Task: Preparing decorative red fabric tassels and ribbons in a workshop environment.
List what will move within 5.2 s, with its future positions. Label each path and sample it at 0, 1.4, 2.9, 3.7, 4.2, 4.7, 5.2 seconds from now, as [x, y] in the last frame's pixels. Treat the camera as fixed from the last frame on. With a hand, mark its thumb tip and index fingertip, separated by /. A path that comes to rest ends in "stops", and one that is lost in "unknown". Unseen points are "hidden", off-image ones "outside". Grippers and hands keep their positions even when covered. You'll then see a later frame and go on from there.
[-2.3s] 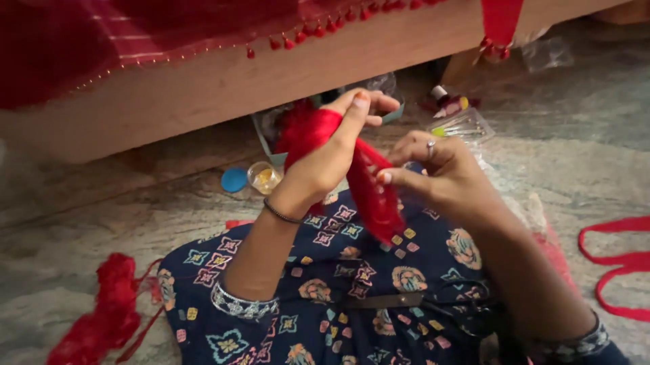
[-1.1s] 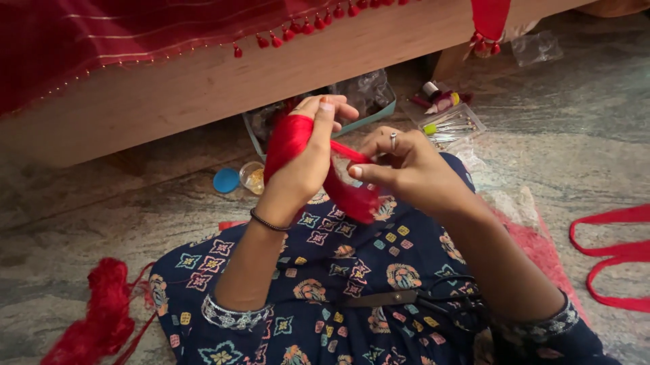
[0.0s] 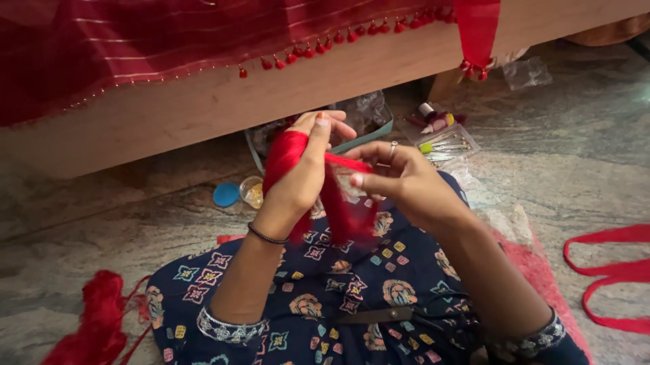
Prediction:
thick red thread bundle: [286, 155] [285, 157] [277, 160] [272, 161] [266, 164] [266, 177] [267, 195]
red thread strand: [348, 163] [342, 162] [333, 167] [331, 167] [319, 173] [335, 186] [346, 232]
left hand: [319, 114]/[345, 136] [318, 115]/[343, 136] [301, 114]/[330, 117] [299, 119]/[326, 127] [291, 124]/[313, 142] [293, 121]/[317, 128] [285, 128]/[294, 124]
right hand: [354, 175]/[347, 162] [347, 179]/[347, 175] [352, 179]/[346, 186] [335, 192]/[334, 184] [331, 187]/[320, 175] [364, 206]/[358, 215] [399, 259]/[394, 259]

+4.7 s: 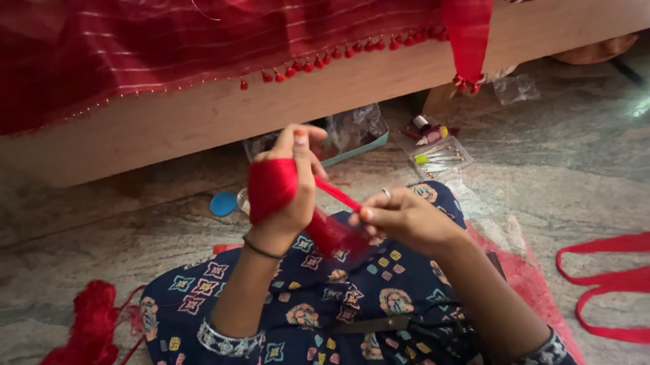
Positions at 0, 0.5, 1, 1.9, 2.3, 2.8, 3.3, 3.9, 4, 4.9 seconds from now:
thick red thread bundle: [272, 186] [273, 202] [292, 211] [297, 201] [289, 186] [279, 176] [276, 177] [258, 177] [257, 180] [287, 214]
red thread strand: [338, 195] [351, 238] [351, 210] [356, 191] [342, 177] [332, 178] [335, 175] [355, 210] [355, 220] [344, 217]
left hand: [299, 131]/[321, 138] [292, 138]/[300, 135] [308, 155]/[320, 161] [320, 146]/[332, 153] [313, 131]/[332, 142] [303, 124]/[329, 137] [299, 124]/[328, 136] [284, 118]/[315, 127] [293, 122]/[316, 128] [301, 166]/[317, 166]
right hand: [365, 214]/[359, 223] [399, 267]/[394, 267] [350, 225]/[337, 229] [342, 214]/[331, 186] [330, 185]/[326, 179] [338, 188]/[340, 181] [356, 154]/[345, 151] [416, 236]/[412, 236] [421, 248]/[418, 241] [356, 231]/[349, 241]

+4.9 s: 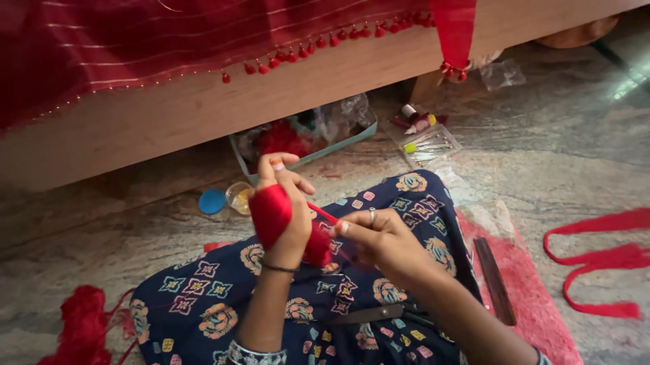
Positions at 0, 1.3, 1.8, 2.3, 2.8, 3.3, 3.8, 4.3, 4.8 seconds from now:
thick red thread bundle: [270, 212] hidden hidden [305, 278] [242, 235] [205, 199] [202, 195] [199, 196] [183, 198]
red thread strand: [324, 214] outside outside outside outside hidden hidden hidden hidden
right hand: [342, 226]/[336, 236] outside [591, 338]/[595, 344] [498, 242]/[501, 244] [302, 242]/[299, 231] [277, 222]/[271, 210] [259, 210]/[256, 199] [259, 205]/[251, 194] [265, 195]/[259, 200]

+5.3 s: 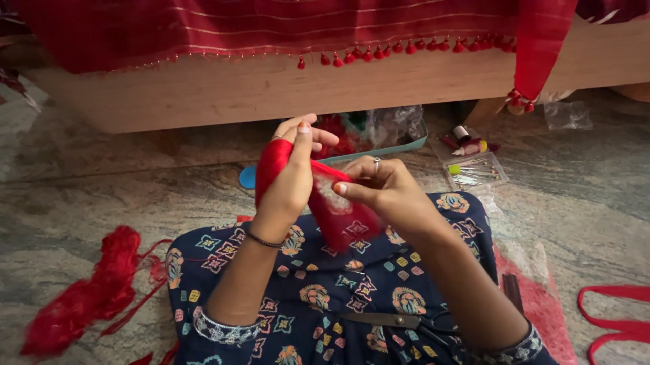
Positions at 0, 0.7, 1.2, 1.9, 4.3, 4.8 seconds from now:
thick red thread bundle: [272, 164] [270, 174] [244, 162] [265, 182] outside outside
red thread strand: [330, 171] [329, 177] [334, 210] [309, 192] hidden hidden
left hand: [301, 123]/[317, 118] [295, 134]/[312, 128] [277, 115]/[310, 138] [295, 137]/[306, 143] outside [162, 340]/[151, 338]
right hand: [338, 187]/[338, 187] [351, 188]/[342, 198] [388, 243]/[381, 269] [315, 202]/[304, 206] unknown

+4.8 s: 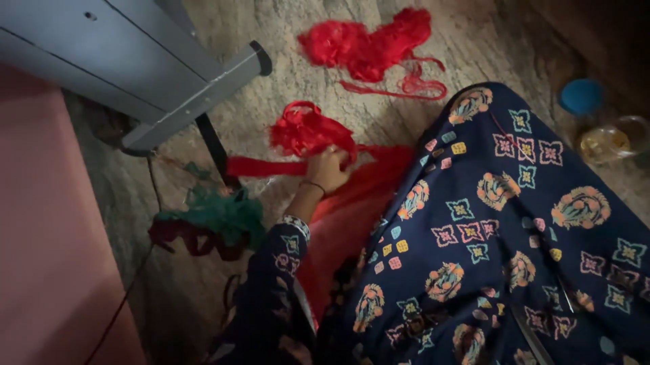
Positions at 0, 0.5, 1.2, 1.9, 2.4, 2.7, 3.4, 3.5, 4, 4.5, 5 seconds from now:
thick red thread bundle: [289, 167] [261, 181] stops
red thread strand: hidden hidden [526, 318] [483, 263] [476, 264] [474, 260] [495, 268] [501, 275] [521, 291] [521, 294] [539, 314]
metal needle: hidden hidden outside outside [570, 334] [551, 319] outside outside outside outside outside
left hand: [349, 167]/[345, 157] [413, 137]/[407, 135] [528, 247]/[514, 237] outside outside [567, 345]/[570, 340] [612, 349]/[616, 349] [619, 359]/[624, 358] outside outside outside

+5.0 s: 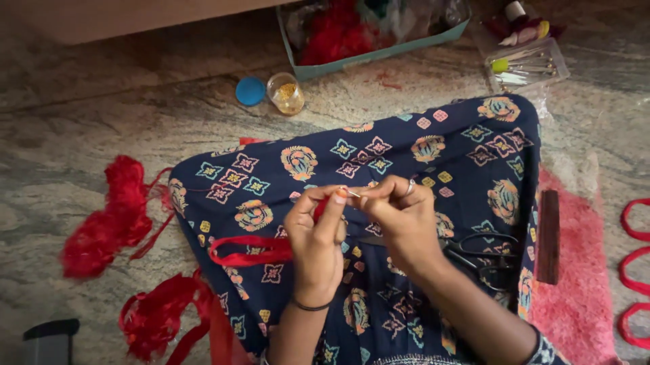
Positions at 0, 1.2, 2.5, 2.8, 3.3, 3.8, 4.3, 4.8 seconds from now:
red thread strand: [254, 249] [247, 249] [240, 251] [240, 246] [240, 250] [249, 254] [255, 254] [250, 250]
metal needle: [355, 194] hidden hidden hidden hidden hidden [368, 156] [359, 175]
left hand: [339, 194]/[344, 194] [334, 188]/[340, 188] [352, 190]/[349, 175] [344, 179]/[345, 174] [343, 176]/[344, 182] [362, 186]/[359, 175] [356, 147]/[354, 145] [353, 173]/[348, 170]
right hand: [364, 199]/[366, 203] [352, 196]/[344, 179] [357, 176]/[352, 184] [358, 170]/[353, 169] [359, 179]/[355, 176] [370, 177]/[366, 181] [377, 167]/[371, 170] [364, 179]/[365, 179]

